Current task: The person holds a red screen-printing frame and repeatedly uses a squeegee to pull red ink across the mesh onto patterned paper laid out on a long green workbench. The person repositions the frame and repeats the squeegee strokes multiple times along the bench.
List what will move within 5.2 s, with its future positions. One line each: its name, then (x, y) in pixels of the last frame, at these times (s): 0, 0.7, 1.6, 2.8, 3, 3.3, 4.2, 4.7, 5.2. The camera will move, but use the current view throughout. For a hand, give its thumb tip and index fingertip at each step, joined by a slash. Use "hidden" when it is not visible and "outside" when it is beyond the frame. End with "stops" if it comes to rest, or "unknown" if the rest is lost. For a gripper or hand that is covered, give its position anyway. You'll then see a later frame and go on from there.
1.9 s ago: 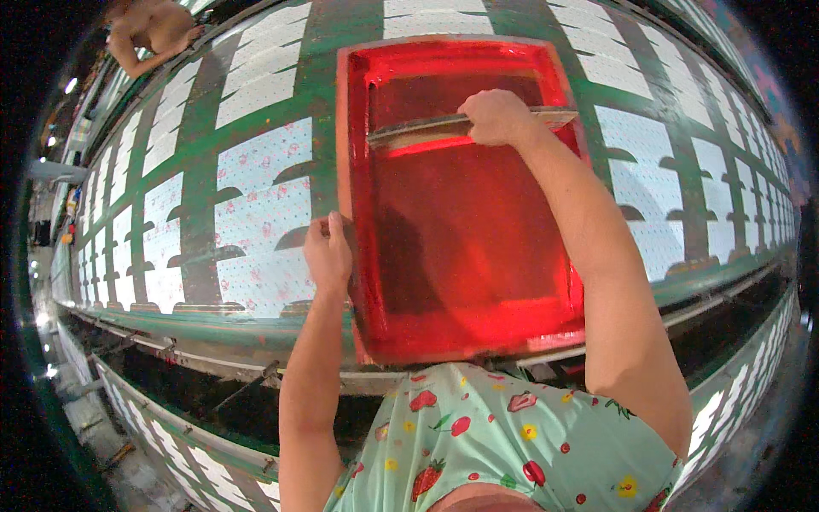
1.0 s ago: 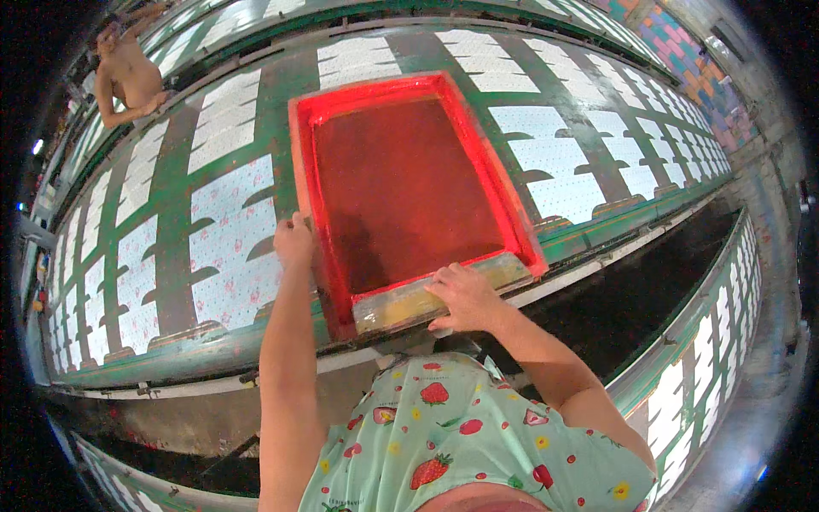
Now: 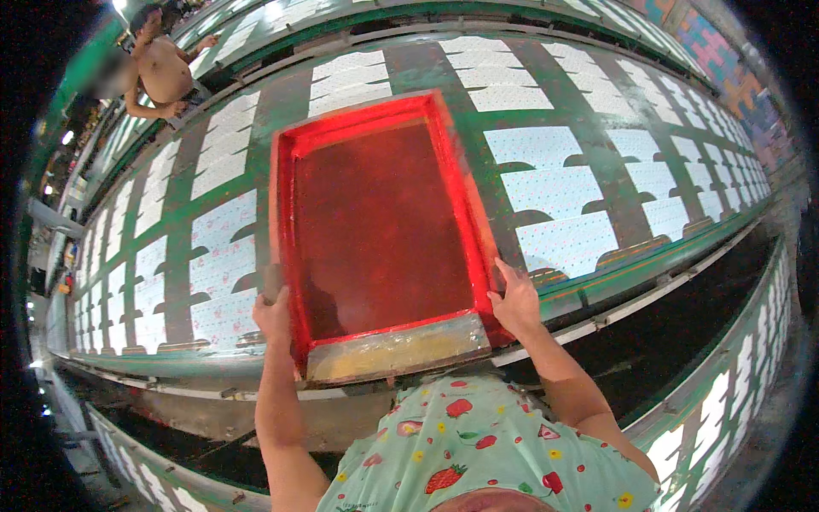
red screen-printing frame: (380, 234) (408, 219) (548, 192) (553, 206) (555, 213) (550, 205) (538, 197) (544, 204) (552, 207)
wooden squeegee: (398, 351) (429, 341) (586, 299) (592, 296) (591, 302) (576, 253) (524, 99) (552, 152) (589, 275)
left hand: (285, 288)/(274, 293) (295, 280)/(287, 280) (469, 249)/(448, 255) (471, 242)/(454, 233) (470, 244)/(455, 233) (469, 248)/(454, 237) (459, 266)/(448, 254) (458, 257)/(447, 247) (469, 245)/(447, 236)
right hand: (492, 293)/(499, 259) (529, 266)/(525, 238) (629, 249)/(632, 226) (606, 298)/(590, 288) (600, 303)/(586, 288) (586, 258)/(569, 242) (521, 104)/(507, 98) (552, 159)/(538, 157) (592, 280)/(580, 272)

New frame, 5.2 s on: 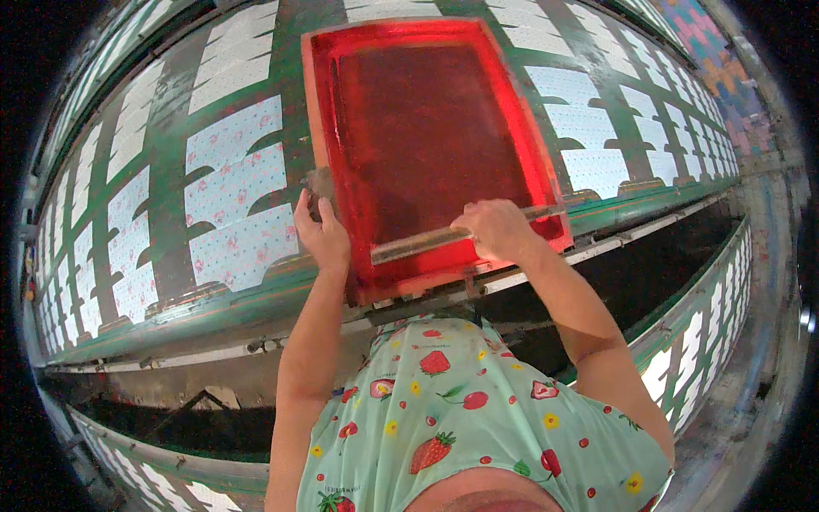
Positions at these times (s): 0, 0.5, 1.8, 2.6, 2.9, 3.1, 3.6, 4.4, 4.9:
red screen-printing frame: (429, 151) (431, 147) (449, 137) (563, 125) (577, 128) (581, 124) (571, 131) (591, 140) (585, 132)
wooden squeegee: (468, 232) (467, 259) (463, 261) (581, 222) (593, 222) (596, 220) (611, 215) (616, 219) (591, 143)
left hand: (323, 200)/(303, 191) (334, 200)/(305, 197) (317, 211)/(308, 211) (484, 167)/(465, 166) (515, 166)/(496, 165) (522, 165)/(501, 165) (523, 167)/(503, 167) (535, 155)/(514, 146) (535, 164)/(517, 152)
right hand: (476, 238)/(461, 228) (461, 293)/(460, 256) (553, 202)/(555, 173) (624, 180)/(626, 162) (632, 181)/(633, 166) (633, 180)/(636, 166) (627, 230)/(623, 215) (622, 223)/(612, 212) (595, 145)/(584, 135)

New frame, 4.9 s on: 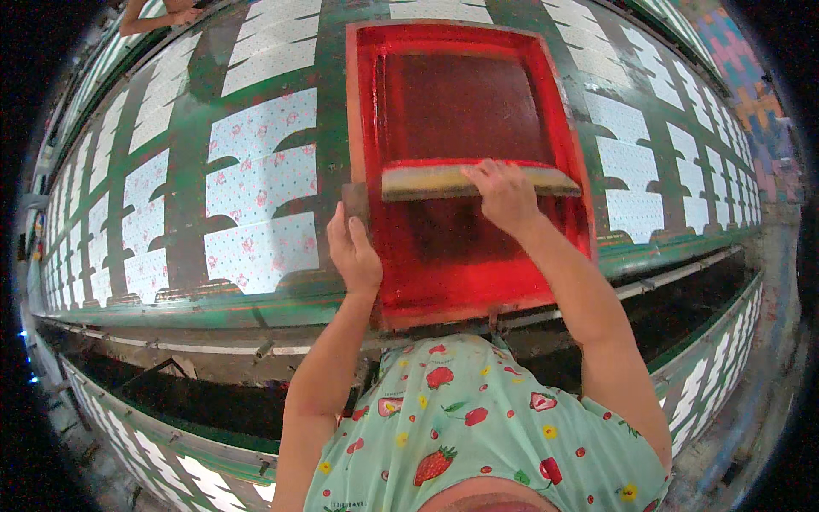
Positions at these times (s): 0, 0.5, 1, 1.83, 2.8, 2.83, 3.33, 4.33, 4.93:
red screen-printing frame: (463, 166) (461, 152) (461, 158) (470, 175) (484, 172) (483, 170) (480, 166) (613, 169) (625, 172)
wooden squeegee: (481, 180) (460, 49) (467, 58) (496, 279) (485, 296) (485, 296) (486, 295) (620, 268) (632, 266)
left hand: (353, 220)/(341, 203) (349, 229)/(336, 215) (349, 228)/(331, 218) (361, 209)/(339, 196) (347, 218)/(327, 218) (348, 218)/(328, 218) (349, 221)/(324, 220) (535, 201)/(519, 198) (557, 203)/(540, 201)
right hand: (488, 184)/(469, 170) (460, 52)/(444, 43) (469, 62)/(457, 55) (498, 285)/(485, 270) (575, 261)/(584, 244) (574, 257)/(584, 239) (580, 248)/(586, 226) (660, 235)/(662, 224) (671, 236)/(674, 225)

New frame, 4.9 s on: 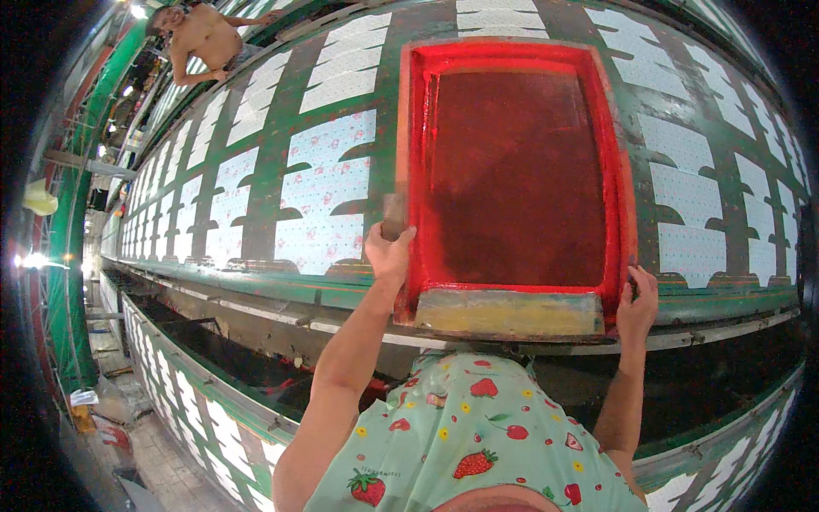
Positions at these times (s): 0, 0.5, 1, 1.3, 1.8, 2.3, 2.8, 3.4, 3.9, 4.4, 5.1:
red screen-printing frame: (514, 187) (514, 182) (498, 195) (494, 192) (506, 180) (505, 176) (508, 186) (514, 201) (520, 189) (514, 183) (524, 190)
wooden squeegee: (509, 315) (516, 305) (523, 311) (516, 303) (517, 136) (516, 69) (525, 131) (525, 302) (515, 309) (512, 310) (515, 317)
left hand: (409, 228)/(393, 227) (422, 228)/(402, 223) (403, 219)/(395, 204) (396, 222)/(395, 207) (391, 231)/(387, 213) (388, 237)/(385, 222) (390, 231)/(385, 217) (405, 217)/(389, 206) (411, 220)/(389, 210) (400, 218)/(380, 221) (402, 227)/(387, 229)
right hand: (626, 284)/(633, 268) (542, 329)/(526, 308) (535, 324)/(519, 301) (526, 312)/(511, 288) (523, 138)/(511, 130) (520, 69)/(507, 62) (533, 127)/(521, 124) (529, 309)/(519, 294) (520, 356)/(523, 326) (631, 295)/(634, 275) (623, 271)/(629, 247)

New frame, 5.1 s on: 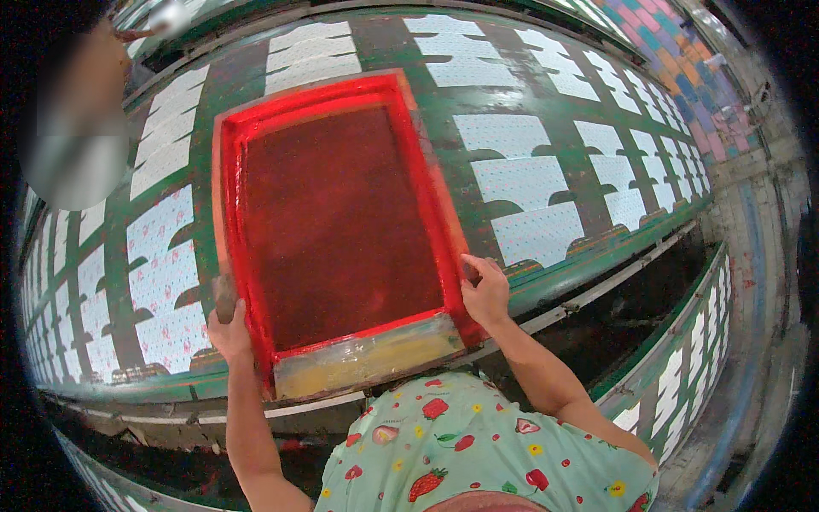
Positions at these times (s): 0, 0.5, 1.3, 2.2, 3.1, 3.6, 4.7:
red screen-printing frame: (340, 233) (393, 209) (521, 184) (517, 189) (519, 189) (512, 183) (515, 195)
wooden squeegee: (370, 358) (415, 336) (545, 292) (554, 279) (543, 256) (496, 118) (527, 193)
left hand: (240, 302)/(229, 307) (259, 275)/(251, 277) (433, 246)/(412, 250) (456, 240)/(428, 240) (426, 194)/(416, 184) (423, 206)/(415, 192) (424, 194)/(421, 195)
right hand: (465, 279)/(465, 255) (507, 255)/(505, 238) (593, 235)/(592, 222) (569, 289)/(554, 277) (551, 261)/(539, 247) (499, 121)/(492, 116) (536, 194)/(525, 191)

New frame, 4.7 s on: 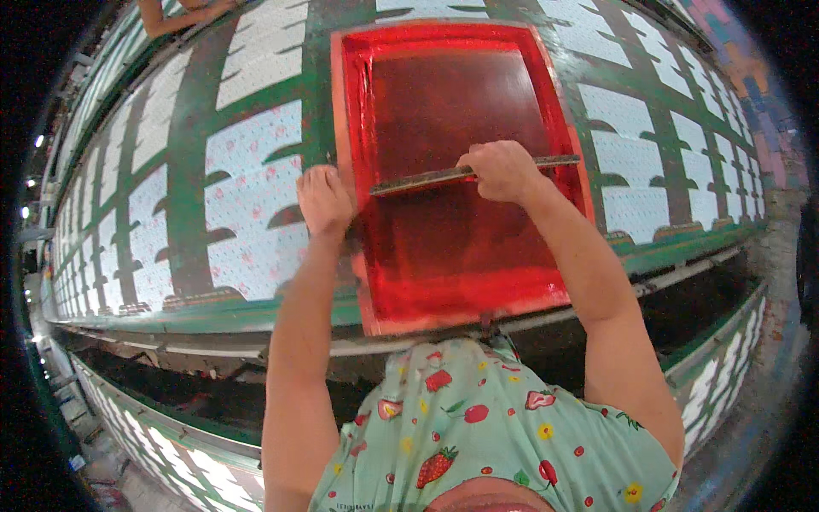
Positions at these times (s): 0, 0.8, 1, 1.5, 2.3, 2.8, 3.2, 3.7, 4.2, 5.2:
red screen-printing frame: (458, 173) (464, 173) (462, 166) (451, 164) (485, 168) (571, 157) (620, 161) (625, 159) (616, 163) (633, 172)
wooden squeegee: (473, 172) (479, 296) (483, 300) (484, 298) (490, 302) (584, 276) (633, 270) (636, 269) (638, 267) (641, 256)
left hand: (332, 171)/(332, 172) (332, 166)/(325, 161) (321, 166)/(313, 164) (340, 217)/(325, 221) (346, 223)/(329, 224) (452, 197)/(433, 199) (543, 199)/(522, 199) (557, 198)/(532, 197) (559, 197)/(537, 196) (568, 197)/(548, 180)
right hand: (481, 175)/(468, 170) (468, 333)/(471, 297) (513, 333)/(516, 309) (590, 262)/(597, 244) (586, 240)/(587, 219) (645, 221)/(647, 206) (674, 227)/(676, 213) (674, 224)/(678, 207) (654, 285)/(652, 271) (646, 263)/(640, 246)

